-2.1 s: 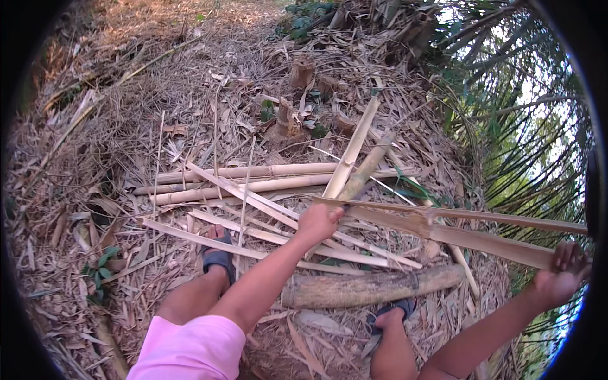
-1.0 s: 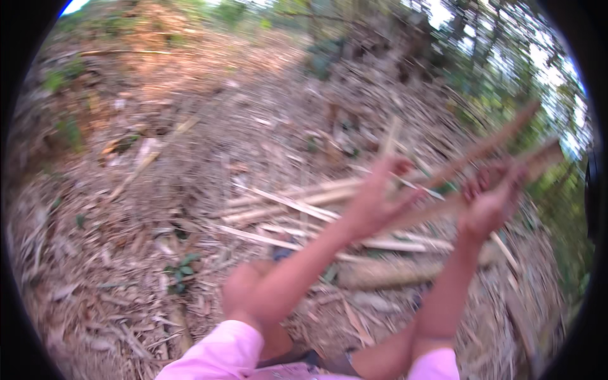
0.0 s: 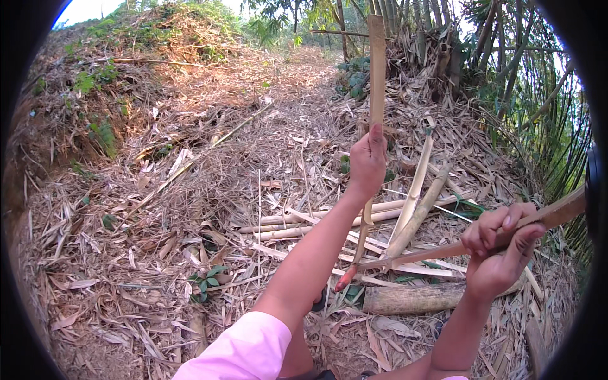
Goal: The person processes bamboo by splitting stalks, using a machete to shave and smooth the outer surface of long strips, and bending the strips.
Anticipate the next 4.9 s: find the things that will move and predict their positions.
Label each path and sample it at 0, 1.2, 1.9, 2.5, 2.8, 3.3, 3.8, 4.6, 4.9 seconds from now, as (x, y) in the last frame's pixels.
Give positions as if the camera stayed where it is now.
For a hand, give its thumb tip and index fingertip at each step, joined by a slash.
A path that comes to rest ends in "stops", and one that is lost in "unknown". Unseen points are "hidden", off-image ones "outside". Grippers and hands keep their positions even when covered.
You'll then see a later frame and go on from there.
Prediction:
long bamboo strip with a middle node: (373, 157) (322, 178) (258, 173) (290, 210) (307, 194) (408, 173) (414, 175) (371, 183) (239, 128)
long pale bamboo strip: (465, 247) (450, 316) (472, 259) (477, 237) (462, 243) stops
left hand: (376, 126)/(383, 157) (314, 99)/(321, 122) (154, 131)/(184, 131) (197, 187)/(224, 186) (232, 132)/(259, 145) (252, 109)/(324, 102) (318, 169)/(349, 173) (370, 169)/(383, 177) (281, 17)/(284, 25)

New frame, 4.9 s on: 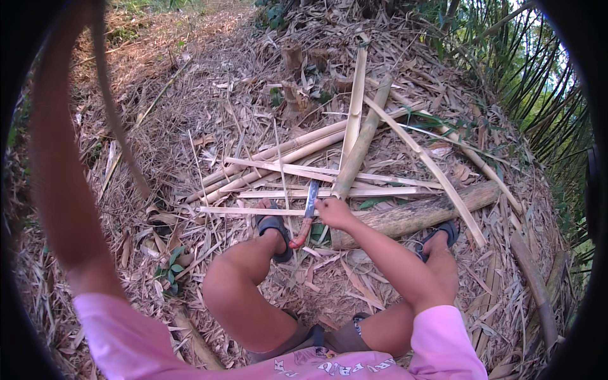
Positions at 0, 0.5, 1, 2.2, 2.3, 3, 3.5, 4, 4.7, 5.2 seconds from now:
long bamboo strip with a middle node: (109, 104) (236, 157) (309, 183) (346, 185) (345, 184) (335, 207) (344, 196) (344, 196) (343, 196) (346, 191)
machete with a red handle: (310, 209) (317, 204) (385, 158) (331, 201) (330, 202) (341, 185) (392, 134) (326, 209) (337, 205) (360, 197)
right hand: (313, 202)/(321, 211) (308, 215)/(315, 215) (381, 168)/(388, 174) (350, 239)/(385, 222) (350, 238)/(385, 223) (350, 215)/(382, 214) (414, 193)/(405, 215) (344, 242)/(378, 235) (343, 238)/(378, 235) (350, 224)/(386, 222)

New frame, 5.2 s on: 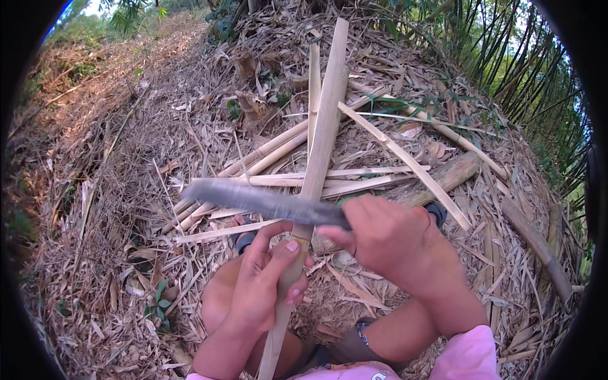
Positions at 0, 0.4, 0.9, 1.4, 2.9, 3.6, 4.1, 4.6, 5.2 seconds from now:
long bamboo strip with a middle node: (310, 195) (312, 202) (315, 201) (315, 205) (300, 202) (320, 195) (324, 193) (317, 191) (344, 178)
machete with a red handle: (295, 209) (313, 180) (319, 173) (309, 180) (321, 146) (360, 115) (351, 127) (335, 148) (370, 108)
left hand: (294, 245)/(292, 225) (294, 250)/(294, 231) (295, 250)/(295, 233) (298, 253)/(297, 238) (287, 242)/(290, 227) (300, 247)/(301, 229) (302, 245)/(304, 230) (294, 246)/(297, 230) (296, 270)/(300, 247)
right hand: (320, 232)/(362, 221) (334, 202)/(372, 198) (335, 191)/(370, 191) (333, 193)/(366, 187) (338, 177)/(366, 175) (384, 128)/(382, 151) (380, 141)/(377, 154) (371, 161)/(369, 174) (427, 160)/(412, 185)

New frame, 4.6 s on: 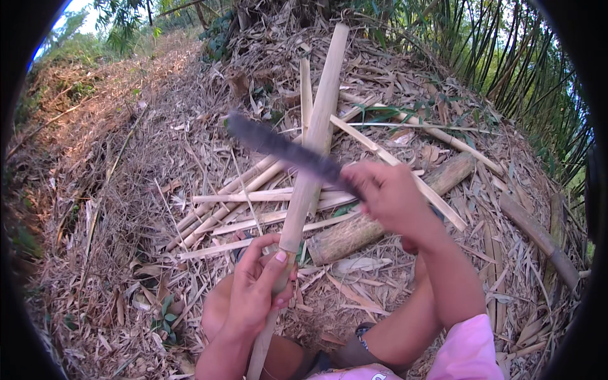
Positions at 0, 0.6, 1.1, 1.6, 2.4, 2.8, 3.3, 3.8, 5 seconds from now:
long bamboo strip with a middle node: (301, 204) (324, 190) (326, 197) (329, 166) (320, 200) (310, 203) (310, 201) (315, 198) (318, 191)
machete with a red handle: (315, 163) (340, 124) (316, 149) (302, 174) (315, 161) (308, 176) (313, 171) (319, 162) (278, 251)
left hand: (282, 255)/(285, 241) (283, 277)/(287, 256) (286, 281)/(289, 256) (286, 278)/(288, 255) (289, 275)/(291, 254) (284, 270)/(289, 252) stops
right hand: (349, 173)/(350, 185) (395, 167)/(387, 192) (369, 186)/(371, 199) (355, 195)/(359, 203) (355, 185)/(360, 199) (350, 193)/(355, 202) (355, 186)/(360, 200) (353, 190)/(358, 204) (319, 262)/(348, 264)

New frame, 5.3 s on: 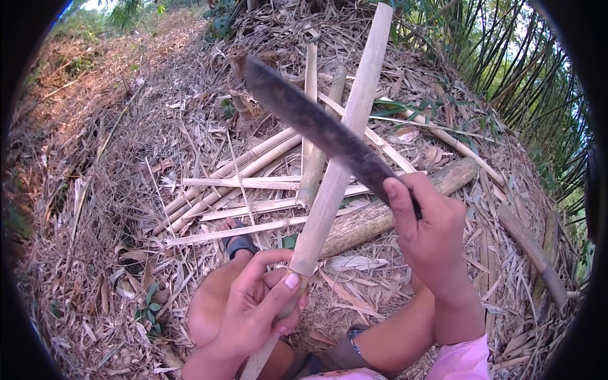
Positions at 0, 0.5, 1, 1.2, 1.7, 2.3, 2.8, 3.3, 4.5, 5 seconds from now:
long bamboo strip with a middle node: (329, 195) (332, 198) (340, 200) (340, 198) (342, 201) (339, 201) (328, 208) (332, 200) stops
machete with a red handle: (342, 144) (323, 172) (359, 144) (353, 148) (365, 138) (358, 148) (335, 182) (350, 154) stops
left hand: (290, 278)/(295, 256) (293, 280)/(296, 261) (299, 281)/(301, 262) (299, 280)/(300, 261) (303, 280)/(303, 260) (301, 278)/(303, 260) stops
right hand: (386, 191)/(397, 200) (371, 203)/(385, 203) (396, 167)/(394, 182) (391, 174)/(391, 190) (395, 168)/(394, 182) (395, 173)/(395, 189) (377, 197)/(382, 206) (392, 181)/(393, 195) (390, 179)/(388, 193) (391, 181)/(387, 200)

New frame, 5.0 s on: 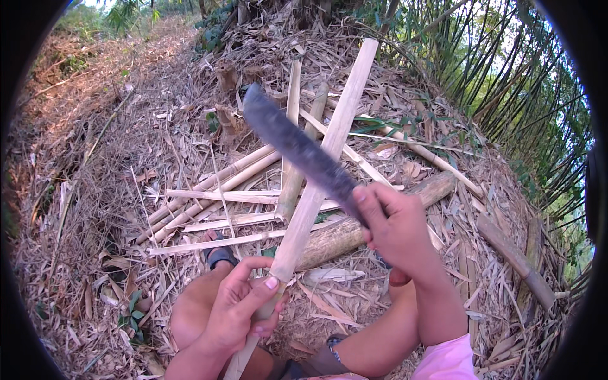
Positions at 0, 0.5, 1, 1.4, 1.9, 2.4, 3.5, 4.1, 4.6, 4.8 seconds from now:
long bamboo strip with a middle node: (306, 211) (298, 212) (303, 212) (311, 210) (315, 210) (320, 211) (328, 206) (325, 206) (316, 207) (309, 204)
machete with a red handle: (320, 168) (314, 172) (306, 180) (317, 171) (322, 164) (330, 153) (338, 144) (331, 148) (335, 148) (318, 160)
left hand: (273, 281)/(278, 266) (270, 277)/(272, 264) (273, 279)/(275, 264) (278, 283)/(279, 265) (279, 285)/(280, 267) (281, 285)/(282, 267) (285, 288)/(284, 271) (283, 288)/(283, 269) (276, 286)/(280, 270) (273, 285)/(277, 269)
right hand: (358, 193)/(356, 211) (351, 198)/(353, 211) (350, 199)/(355, 216) (357, 191)/(360, 204) (361, 183)/(365, 199) (362, 175)/(363, 193) (368, 168)/(369, 192) (362, 169)/(369, 194) (366, 174)/(371, 197) (359, 178)/(367, 201)

